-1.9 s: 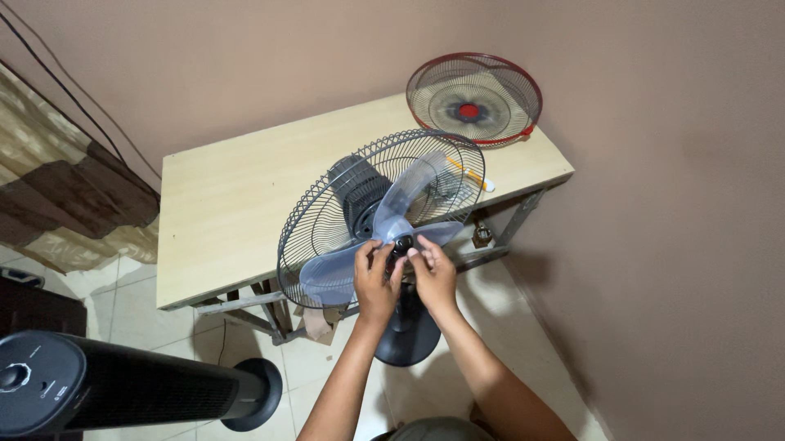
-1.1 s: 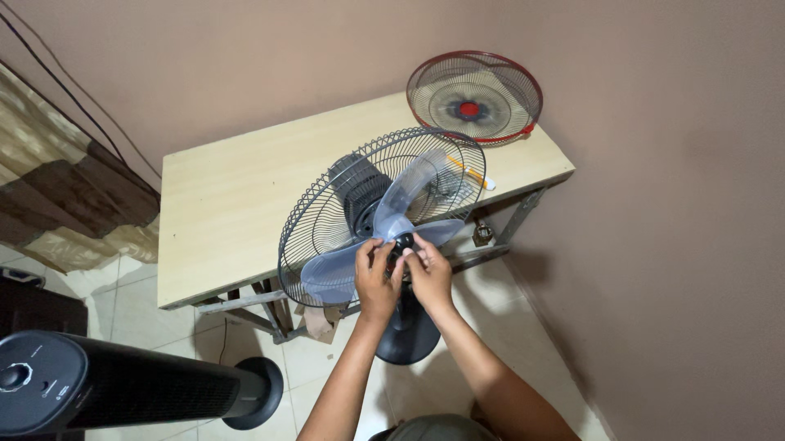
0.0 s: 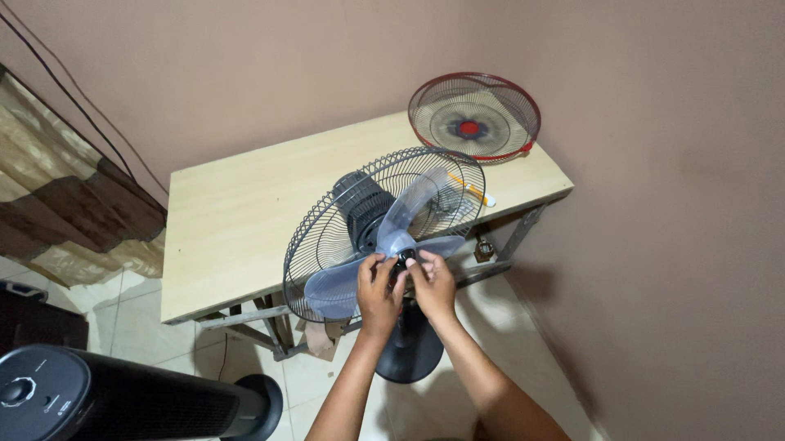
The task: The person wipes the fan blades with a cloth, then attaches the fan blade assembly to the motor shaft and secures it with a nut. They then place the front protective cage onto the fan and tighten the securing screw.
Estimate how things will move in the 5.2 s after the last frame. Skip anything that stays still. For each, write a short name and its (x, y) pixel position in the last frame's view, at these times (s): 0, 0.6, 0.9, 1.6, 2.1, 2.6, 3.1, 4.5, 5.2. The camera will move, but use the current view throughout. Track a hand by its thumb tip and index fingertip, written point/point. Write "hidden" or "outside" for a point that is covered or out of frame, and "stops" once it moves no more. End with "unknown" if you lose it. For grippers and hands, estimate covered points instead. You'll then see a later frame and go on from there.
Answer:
left hand: (404, 275)/(393, 258) (401, 275)/(392, 257) (402, 274)/(392, 257) (398, 281)/(389, 260) (398, 277)/(384, 260) (393, 275)/(378, 257) (388, 263)/(379, 254) (382, 260)/(375, 248) (382, 260)/(376, 249)
right hand: (411, 262)/(418, 253) (403, 263)/(420, 247) (406, 259)/(410, 256) (398, 266)/(415, 249) (396, 270)/(409, 252) (401, 264)/(411, 258) (408, 255)/(408, 266) (398, 255)/(406, 258) (395, 258)/(412, 255)

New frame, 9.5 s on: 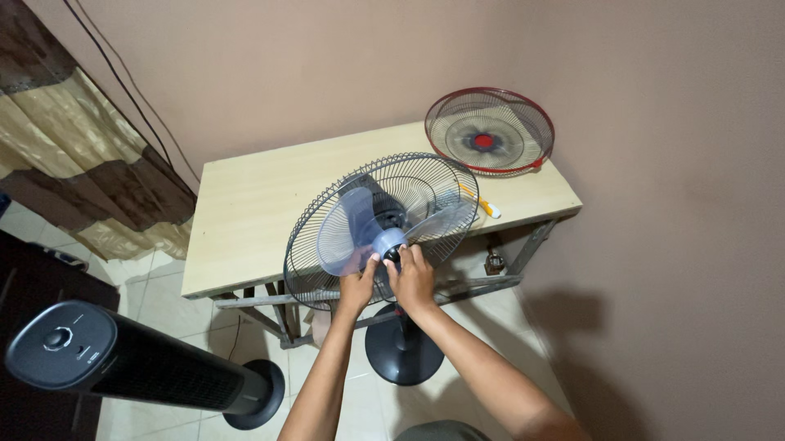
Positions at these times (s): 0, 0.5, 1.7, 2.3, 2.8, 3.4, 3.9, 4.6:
translucent blue fan blade assembly: (389, 243) (389, 245) (389, 243) (389, 243) (389, 243) (389, 243) (410, 222) (406, 248)
red-rimmed front fan cage: (488, 134) (488, 134) (488, 134) (488, 134) (490, 132) (489, 144) (532, 64) (542, 211)
left hand: (375, 256)/(369, 248) (373, 263)/(367, 252) (381, 291)/(371, 266) (399, 299)/(388, 284) unknown
right hand: (387, 261)/(400, 248) (416, 251)/(425, 227) (418, 308)/(418, 302) (514, 243)/(513, 241) (516, 170)/(513, 184) (513, 181)/(513, 180) (572, 152)/(577, 144) (669, 283)/(659, 261)

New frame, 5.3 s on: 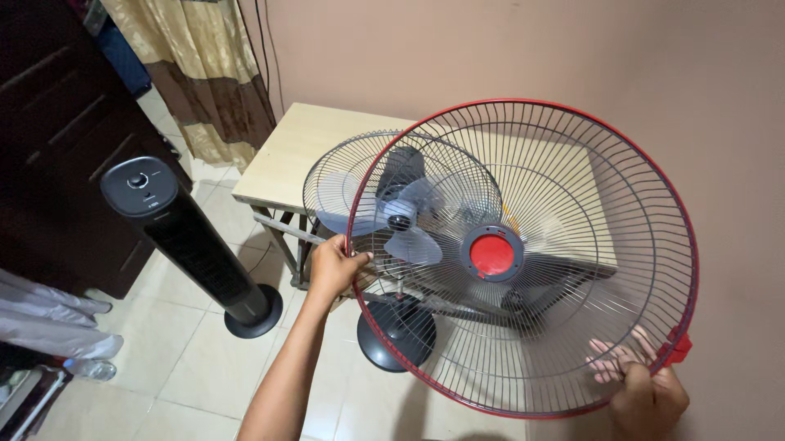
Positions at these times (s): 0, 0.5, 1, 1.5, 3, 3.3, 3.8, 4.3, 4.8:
red-rimmed front fan cage: (509, 255) (517, 255) (497, 272) (478, 285) (449, 309) (443, 318) (440, 322) (452, 303) (456, 289)
left hand: (367, 255)/(360, 249) (374, 246)/(357, 243) (357, 236)/(338, 235) (353, 214)/(337, 219) (415, 238)/(412, 236) (420, 254)/(420, 249) (454, 281)/(457, 275) (436, 261)/(430, 264) (437, 250)/(419, 267)
right hand: (629, 361)/(624, 339) (640, 357)/(631, 338) (636, 357)/(626, 354) (611, 349)/(600, 339) (540, 334)/(535, 299) (529, 336)/(524, 302) (513, 329)/(506, 295) (512, 315)/(520, 290) (525, 304)/(539, 312)

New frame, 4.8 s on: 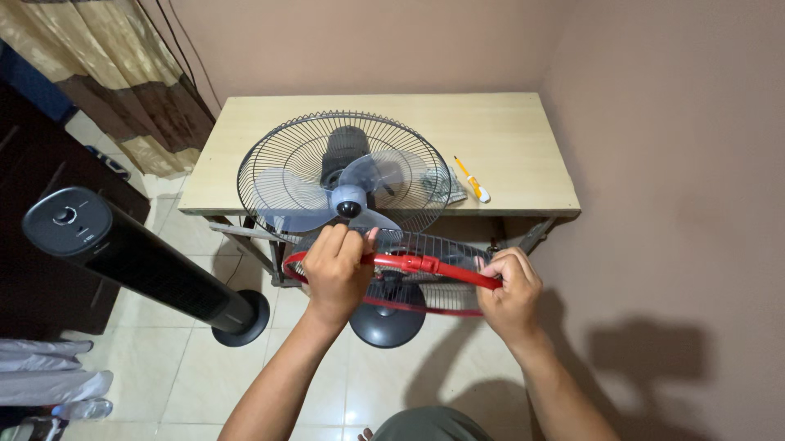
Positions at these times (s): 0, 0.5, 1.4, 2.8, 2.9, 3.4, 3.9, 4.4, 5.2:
red-rimmed front fan cage: (392, 272) (388, 269) (377, 279) (374, 289) (371, 290) (354, 287) (386, 257) (373, 304) (396, 266)
left hand: (375, 232)/(358, 254) (348, 224)/(329, 241) (302, 154)/(292, 154) (317, 161)/(302, 154) (316, 159)/(301, 155) (361, 154)/(354, 149) (355, 176)/(338, 179) (416, 260)/(407, 245) (286, 207)/(272, 207)
right hand: (480, 264)/(493, 270) (487, 265)/(500, 248) (499, 275)/(487, 261) (498, 272)/(486, 253) (494, 271)/(483, 252) (485, 263)/(474, 242) (488, 276)/(484, 239) (461, 287)/(453, 254) (508, 289)/(501, 271)

